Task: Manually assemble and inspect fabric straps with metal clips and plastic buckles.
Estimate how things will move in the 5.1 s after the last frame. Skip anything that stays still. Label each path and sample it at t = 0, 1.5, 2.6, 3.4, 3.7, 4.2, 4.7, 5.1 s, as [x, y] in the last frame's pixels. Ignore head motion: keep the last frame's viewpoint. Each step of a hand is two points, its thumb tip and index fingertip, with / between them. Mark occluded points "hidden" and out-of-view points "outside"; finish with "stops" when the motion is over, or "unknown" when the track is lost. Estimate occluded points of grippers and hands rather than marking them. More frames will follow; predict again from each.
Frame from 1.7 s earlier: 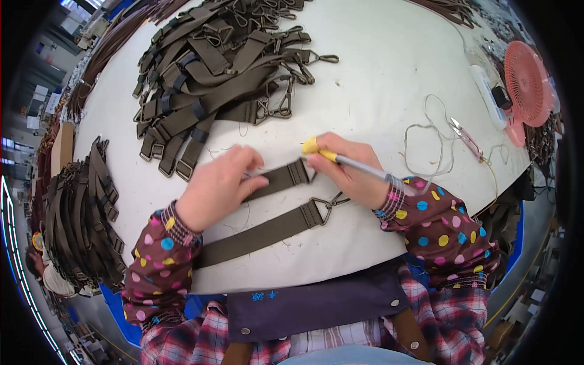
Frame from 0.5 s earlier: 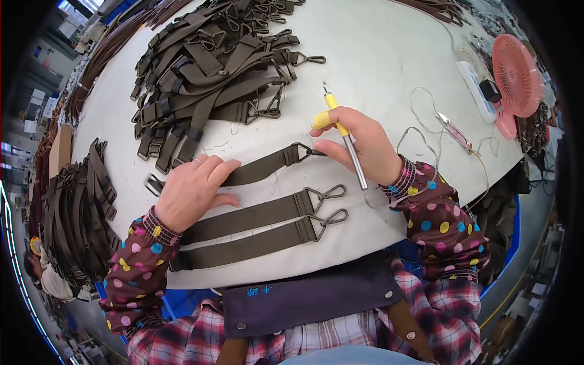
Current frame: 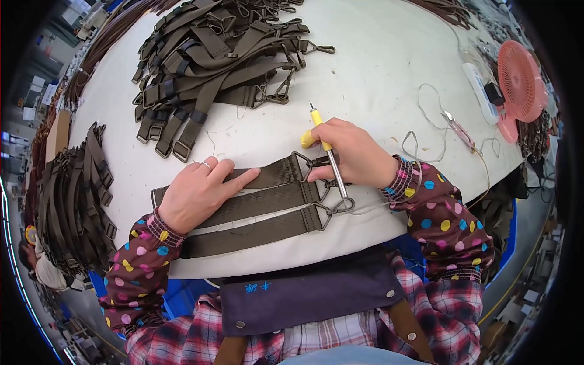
yellow and silver corded heat pen: [328, 151] [339, 125] [339, 121] [337, 124] [337, 124] [335, 114] stops
olive strap with metal clip: [243, 180] [259, 162] stops
right hand: [312, 172]/[309, 143] [302, 144]/[317, 137] [301, 138]/[319, 133] unknown

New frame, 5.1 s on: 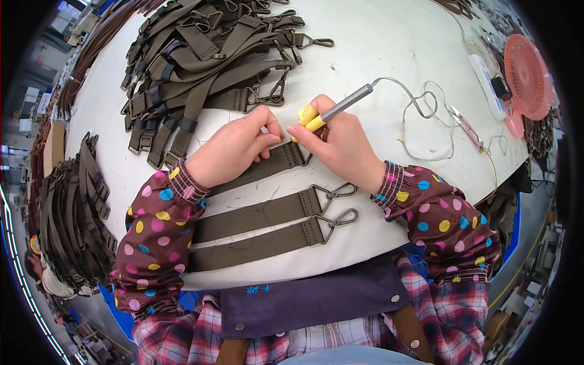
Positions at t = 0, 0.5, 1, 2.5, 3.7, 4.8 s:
yellow and silver corded heat pen: [331, 113] [327, 115] [332, 111] [326, 117] [325, 145] [325, 128]
olive strap with metal clip: [251, 172] [253, 172] [255, 172] [254, 172] [241, 157] [239, 176]
left hand: [276, 138]/[270, 137] [277, 134]/[271, 135] [272, 151]/[265, 138] [271, 146]/[263, 144] [234, 170]/[229, 162] [274, 161]/[263, 161]
right hand: [291, 130]/[313, 122] [290, 130]/[308, 123] [290, 127]/[310, 122] [287, 137]/[305, 125] [314, 152]/[309, 138] [287, 151]/[305, 141]

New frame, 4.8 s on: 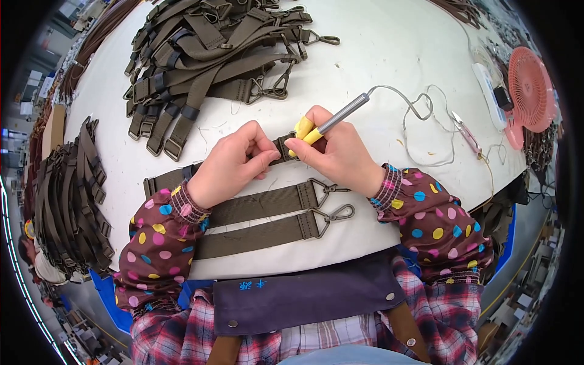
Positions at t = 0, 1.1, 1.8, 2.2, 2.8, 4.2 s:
yellow and silver corded heat pen: [328, 124] [337, 120] [334, 122] [334, 122] [335, 120] [346, 105]
olive strap with metal clip: [239, 166] [248, 168] [251, 167] stops
left hand: [275, 154]/[264, 153] [281, 155]/[283, 145] [285, 152]/[283, 141] [284, 151]/[282, 140] [285, 147]/[281, 140] [286, 136]/[278, 133]
right hand: [289, 144]/[308, 135] [296, 138]/[311, 132] [293, 141]/[315, 133] [294, 139]/[313, 133] [296, 136]/[311, 130] [301, 113]/[318, 111]

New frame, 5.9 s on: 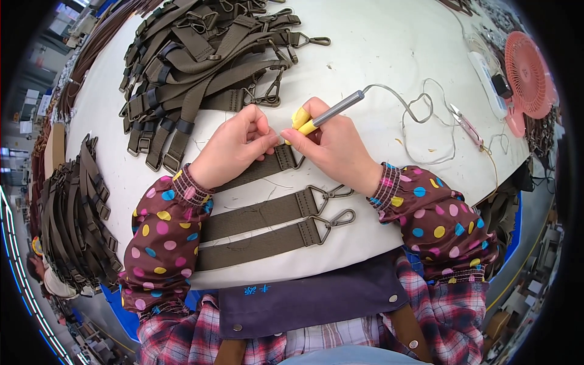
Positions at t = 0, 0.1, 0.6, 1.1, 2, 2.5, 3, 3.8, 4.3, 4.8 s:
yellow and silver corded heat pen: [324, 118] [324, 118] [325, 118] [322, 118] [325, 148] [343, 191] [354, 153] [369, 141] [318, 156] [321, 143]
olive strap with metal clip: [248, 173] [248, 173] [249, 174] [250, 173] [241, 170] [234, 231] [242, 223] stops
olive strap with metal clip: hidden hidden hidden hidden hidden hidden [205, 68] outside [199, 149] [226, 167]
left hand: [276, 136]/[263, 135] [276, 137]/[263, 135] [274, 137]/[264, 137] [274, 137]/[264, 137] [223, 168]/[217, 163] [210, 201]/[205, 182] [180, 97]/[193, 75] outside [172, 160]/[171, 144] [195, 188]/[200, 181]
right hand: [286, 132]/[305, 126] [286, 131]/[305, 125] [286, 133]/[305, 125] [284, 136]/[305, 125] [310, 152]/[309, 140] [324, 205]/[326, 188] [332, 156]/[339, 143] [346, 139]/[352, 130] [298, 166]/[302, 145] [316, 139]/[311, 131]

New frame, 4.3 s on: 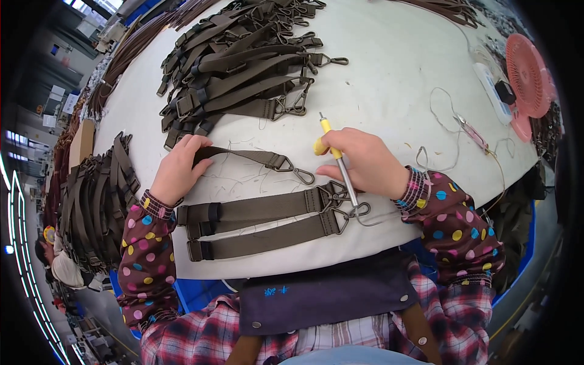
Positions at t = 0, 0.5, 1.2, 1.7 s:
yellow and silver corded heat pen: [339, 160] [343, 150] [349, 129] [345, 120]
olive strap with metal clip: [233, 152] [257, 167] [274, 164] [275, 164]
left hand: [207, 159]/[207, 144] [227, 185]/[232, 179] [293, 172]/[290, 148] [296, 168]/[291, 161]
right hand: [322, 168]/[326, 149] [339, 147]/[334, 138] [336, 130]/[339, 118] [311, 140]/[318, 137]

